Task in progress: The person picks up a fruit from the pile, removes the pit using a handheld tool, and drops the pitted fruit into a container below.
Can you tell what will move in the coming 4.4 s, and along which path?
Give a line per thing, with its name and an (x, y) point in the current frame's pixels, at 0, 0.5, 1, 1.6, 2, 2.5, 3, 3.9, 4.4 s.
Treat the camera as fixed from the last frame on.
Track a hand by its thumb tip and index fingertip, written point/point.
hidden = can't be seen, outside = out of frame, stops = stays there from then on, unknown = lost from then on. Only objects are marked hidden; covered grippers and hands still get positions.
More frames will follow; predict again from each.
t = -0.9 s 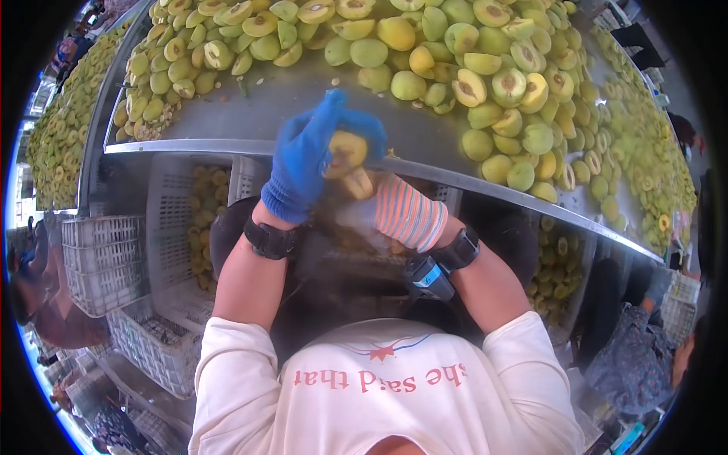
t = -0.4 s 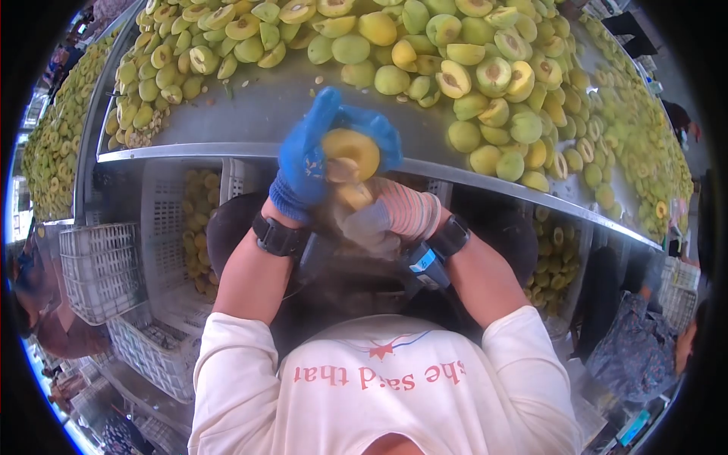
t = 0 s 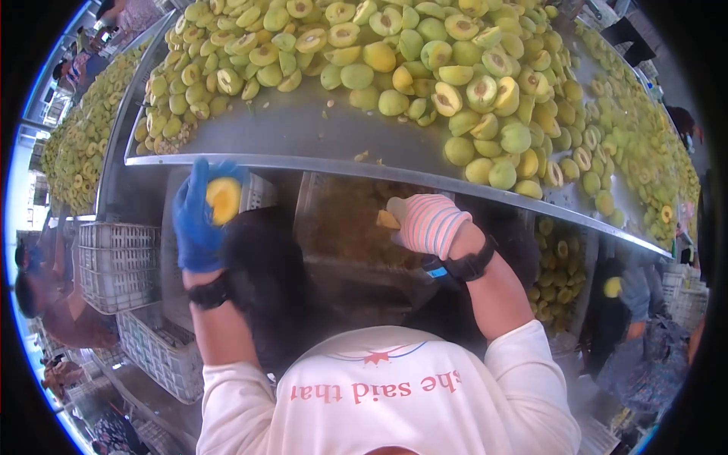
wooden-handled pitting tool: (388, 220) (395, 173) (351, 163) (342, 170) (339, 177) (340, 191) (360, 217) (389, 162) (342, 161)
green plum half: (357, 76) (343, 106) (327, 145) (325, 143) (321, 148) (335, 162) (286, 161) hidden hidden
yellow-green plum half: (364, 98) (364, 98) (364, 98) (364, 98) (364, 98) (364, 98) (364, 98) (314, 115) (318, 137)
left hand: (212, 173)/(226, 155) (373, 76)/(358, 57) (325, 147)/(323, 114) (325, 147)/(316, 119) (318, 120)/(339, 125) (342, 118)/(353, 145) (255, 133)/(278, 110) (320, 110)/(321, 95) (313, 124)/(323, 115)
right hand: (394, 234)/(397, 216) (391, 187)/(396, 166) (347, 175)/(356, 164) (342, 184)/(343, 171) (324, 204)/(324, 203) (327, 217)/(322, 209) (358, 240)/(359, 227) (370, 183)/(382, 166) (335, 173)/(336, 165)

